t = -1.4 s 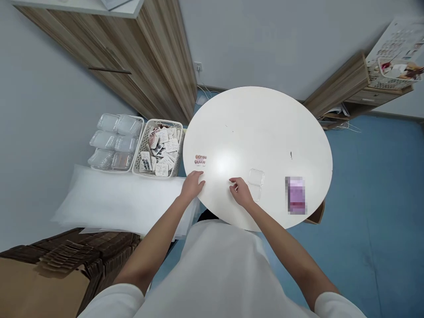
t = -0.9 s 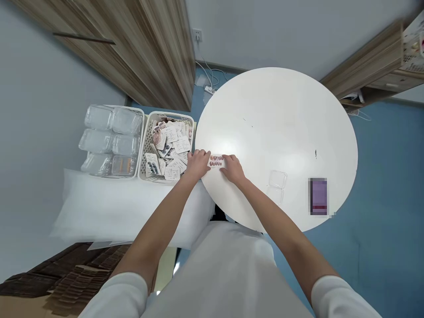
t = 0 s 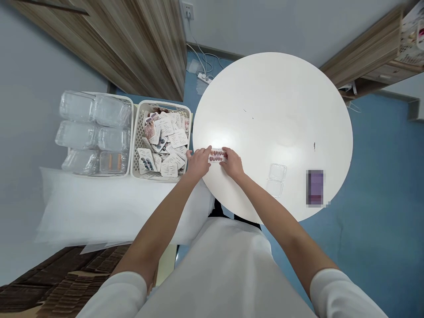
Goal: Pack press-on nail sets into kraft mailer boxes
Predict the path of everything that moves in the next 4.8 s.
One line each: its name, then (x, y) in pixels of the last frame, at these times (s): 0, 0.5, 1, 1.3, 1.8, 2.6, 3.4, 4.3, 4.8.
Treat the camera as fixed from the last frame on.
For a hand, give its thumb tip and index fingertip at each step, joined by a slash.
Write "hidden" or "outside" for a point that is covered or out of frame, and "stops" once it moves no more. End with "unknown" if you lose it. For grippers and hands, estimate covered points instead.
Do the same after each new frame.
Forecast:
clear plastic hinged case: (276, 180) (276, 180) (276, 180) (276, 180) (276, 180) (276, 180) (278, 188) (308, 206) (311, 215)
pink press-on nail set card: (217, 155) (233, 164) (278, 197) (281, 198) (274, 188) (274, 188) (276, 194) (305, 214) (310, 216)
left hand: (209, 163)/(213, 148) (226, 172)/(227, 155) (270, 204)/(275, 188) (274, 207)/(279, 192) (269, 196)/(273, 182) (267, 196)/(272, 180) (274, 194)/(269, 186) (301, 216)/(290, 199) (303, 215)/(295, 200)
right hand: (223, 163)/(222, 149) (238, 174)/(241, 155) (280, 205)/(285, 189) (282, 207)/(286, 192) (275, 197)/(279, 182) (276, 198)/(281, 182) (285, 200)/(283, 188) (331, 203)/(320, 188) (336, 223)/(324, 209)

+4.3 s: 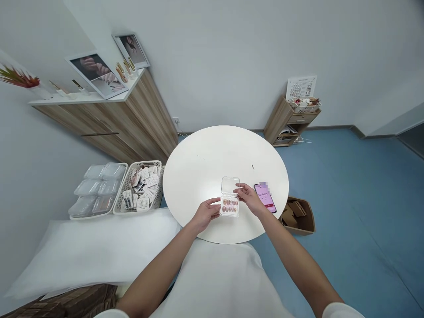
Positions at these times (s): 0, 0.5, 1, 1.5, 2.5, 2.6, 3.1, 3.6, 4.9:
clear plastic hinged case: (230, 200) (230, 204) (232, 204) (238, 198) (200, 189) (192, 187) (176, 185) stops
pink press-on nail set card: (230, 207) (230, 205) (232, 204) (238, 198) (200, 189) (192, 187) (176, 186) stops
left hand: (221, 206)/(221, 200) (222, 204)/(223, 199) (225, 208)/(222, 199) (231, 204)/(229, 200) (192, 194)/(192, 187) (185, 193)/(185, 186) (172, 193)/(171, 185) (172, 193)/(169, 185) (150, 270)/(145, 263)
right hand: (238, 191)/(236, 186) (241, 202)/(237, 198) (243, 202)/(240, 193) (247, 200)/(247, 195) (204, 197)/(202, 183) (196, 195)/(195, 180) (181, 191)/(180, 178) (179, 192)/(181, 177) (169, 239)/(166, 232)

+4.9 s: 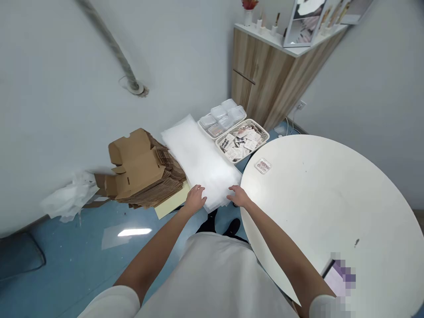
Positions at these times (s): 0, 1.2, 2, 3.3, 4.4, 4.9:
white foam wrap sheet: (199, 161) (192, 155) (196, 159) (299, 225) (302, 220) (302, 218)
left hand: (205, 198)/(205, 190) (201, 169)/(206, 171) (208, 176)/(201, 171) (276, 233)/(281, 222) (272, 232)/(284, 224) (260, 172)/(256, 160)
right hand: (227, 197)/(228, 189) (201, 174)/(202, 174) (217, 166)/(211, 163) (299, 254)/(306, 244) (286, 253)/(296, 238) (274, 202)/(281, 191)

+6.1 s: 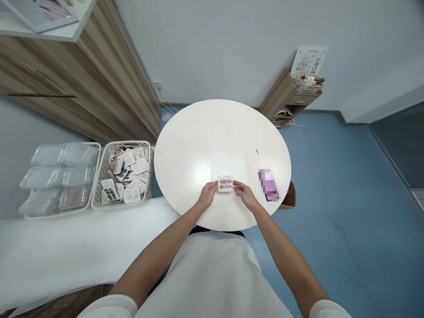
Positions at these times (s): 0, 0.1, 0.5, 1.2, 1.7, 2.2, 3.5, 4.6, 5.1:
clear plastic hinged case: (225, 184) (230, 192) (234, 196) (239, 202) (239, 202) (239, 202) hidden hidden hidden
pink press-on nail set card: (225, 185) (230, 192) (234, 196) (239, 203) (239, 203) hidden hidden hidden hidden
white foam wrap sheet: (229, 172) (229, 172) (229, 172) (230, 179) (231, 180) (229, 176) (232, 186) (229, 179) (229, 179)
left hand: (216, 188)/(218, 183) (221, 193)/(223, 188) (227, 201)/(227, 195) (227, 223)/(226, 215) (223, 216)/(226, 218) (220, 200)/(217, 194) (234, 222)/(236, 212) (223, 196)/(222, 190) (228, 208)/(230, 198)
right hand: (236, 193)/(233, 182) (241, 199)/(237, 188) (243, 203)/(238, 192) (245, 212)/(243, 213) (249, 216)/(247, 214) (245, 198)/(246, 202) (238, 222)/(236, 214) (242, 194)/(239, 188) (236, 207)/(233, 198)

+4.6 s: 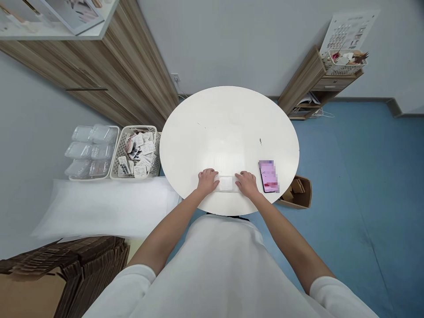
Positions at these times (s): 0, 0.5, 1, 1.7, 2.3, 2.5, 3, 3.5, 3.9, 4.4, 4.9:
white foam wrap sheet: (226, 166) (226, 166) (225, 176) (225, 170) (225, 172) (225, 180) (225, 174) (225, 174) (225, 173) (226, 183) (223, 176)
left hand: (217, 181)/(218, 175) (221, 193)/(224, 183) (222, 201)/(224, 194) (212, 181)/(214, 176) (221, 191)/(224, 183) (222, 200)/(224, 191) (219, 182)/(218, 177) (213, 181)/(216, 173) (220, 190)/(225, 180) (223, 199)/(224, 191) (209, 178)/(208, 174)
right hand: (238, 182)/(235, 175) (230, 193)/(227, 185) (231, 202)/(230, 195) (238, 176)/(237, 170) (231, 192)/(229, 183) (231, 200)/(230, 192) (232, 181)/(233, 180) (236, 180)/(235, 173) (231, 190)/(228, 181) (230, 199)/(229, 191) (234, 174)/(236, 168)

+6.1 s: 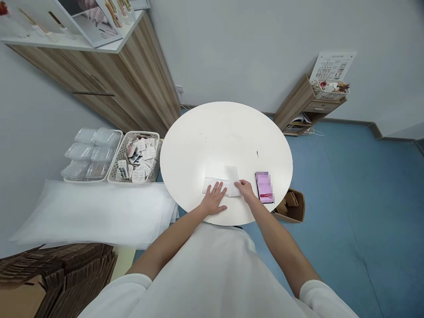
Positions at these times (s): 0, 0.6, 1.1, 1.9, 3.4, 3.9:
left hand: (227, 208)/(227, 190) (223, 202)/(221, 184) (219, 209)/(224, 195) (213, 188)/(200, 184) (226, 202)/(227, 190) (220, 199)/(224, 184)
right hand: (236, 184)/(236, 185) (227, 185)/(226, 184) (227, 195)/(226, 184) (224, 200)/(225, 184) (224, 184)/(227, 183) (229, 184)/(228, 183)

